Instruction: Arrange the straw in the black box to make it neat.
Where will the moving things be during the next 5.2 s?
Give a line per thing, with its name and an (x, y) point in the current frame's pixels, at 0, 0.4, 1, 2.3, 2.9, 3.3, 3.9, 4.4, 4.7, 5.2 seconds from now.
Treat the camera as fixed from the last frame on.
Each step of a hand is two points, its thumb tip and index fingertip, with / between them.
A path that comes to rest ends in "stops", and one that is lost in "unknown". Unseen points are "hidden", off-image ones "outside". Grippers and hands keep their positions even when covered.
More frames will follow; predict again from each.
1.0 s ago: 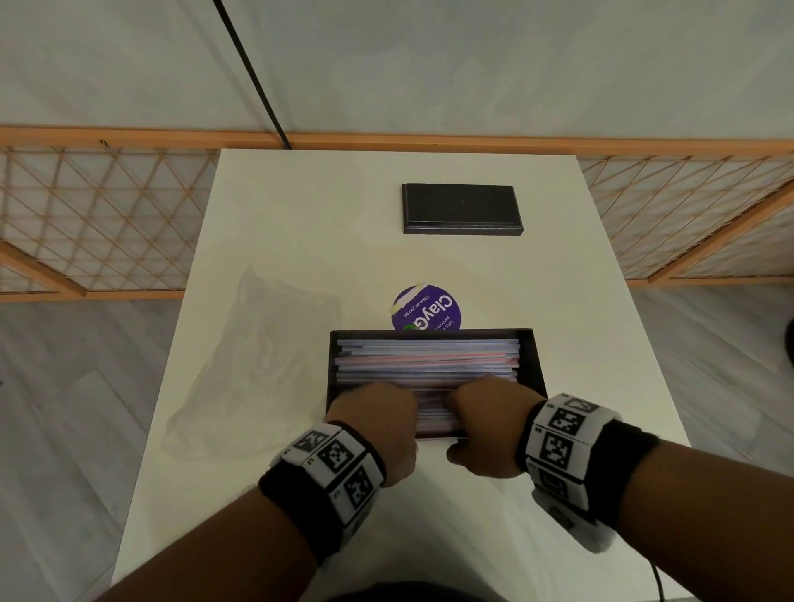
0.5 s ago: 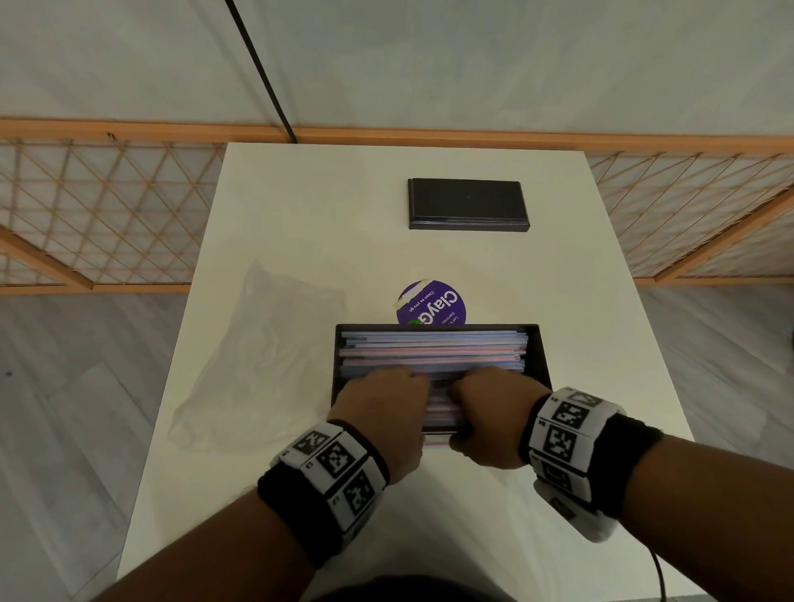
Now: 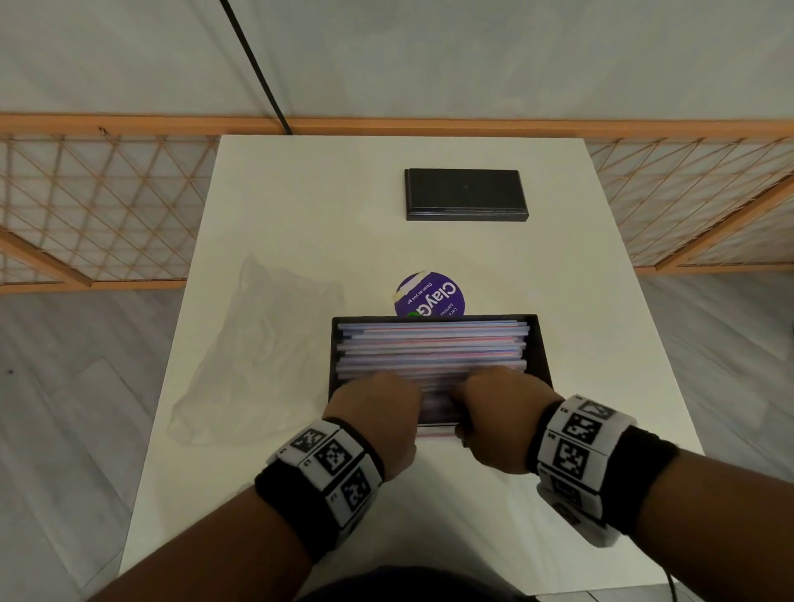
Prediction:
open black box: (438, 370) (438, 370) (446, 365) (448, 355) (447, 351) (466, 302) (448, 334) stops
bunch of pastel straws: (432, 364) (431, 361) (434, 361) (434, 351) (438, 351) (464, 305) (446, 334) (439, 336) stops
left hand: (411, 424)/(407, 411) (417, 417)/(408, 402) (396, 327)/(388, 295) (355, 289)/(386, 283) (346, 299)/(352, 289) (347, 271)/(375, 285) (358, 278)/(372, 296) (317, 247)/(346, 277) (298, 261)/(342, 296) (310, 255)/(354, 294)
right hand: (458, 428)/(463, 418) (459, 423)/(459, 409) (428, 430)/(421, 342) (410, 361)/(431, 332) (523, 329)/(543, 304) (587, 282)/(593, 313) (540, 325)/(540, 348) (484, 305)/(499, 323) (454, 313)/(462, 327) (453, 296)/(455, 313)

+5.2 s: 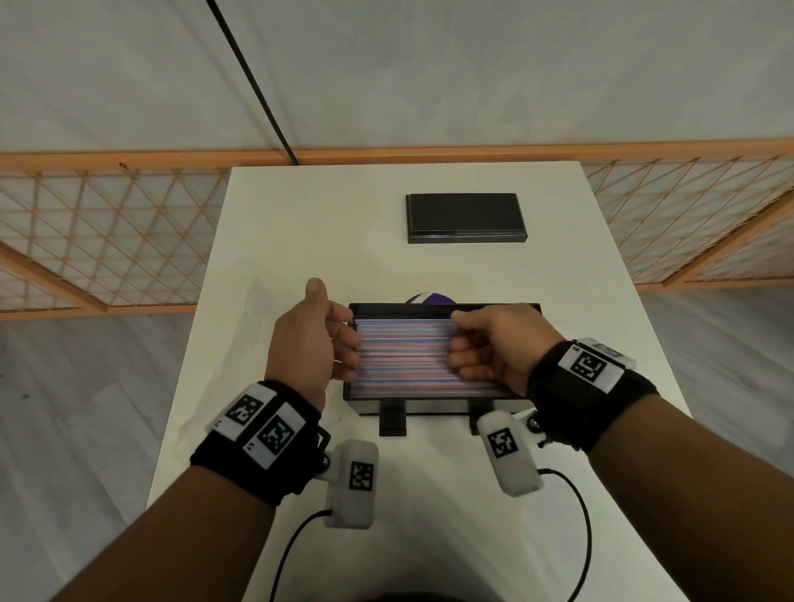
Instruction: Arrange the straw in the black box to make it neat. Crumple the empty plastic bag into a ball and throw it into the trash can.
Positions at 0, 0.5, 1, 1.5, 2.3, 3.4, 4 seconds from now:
clear plastic bag: (248, 372) (248, 372) (248, 372) (248, 372) (350, 204) (371, 237) (297, 334)
left hand: (311, 280)/(354, 316) (331, 272)/(362, 311) (403, 287)/(431, 329) (374, 270)/(381, 304) (321, 206)/(337, 227) (412, 272)/(379, 254) (339, 346)/(355, 296)
right hand: (451, 317)/(453, 333) (447, 310)/(445, 320) (456, 314)/(449, 322) (478, 288)/(478, 302) (431, 274)/(447, 140) (417, 230)/(448, 200) (326, 339)/(315, 352)

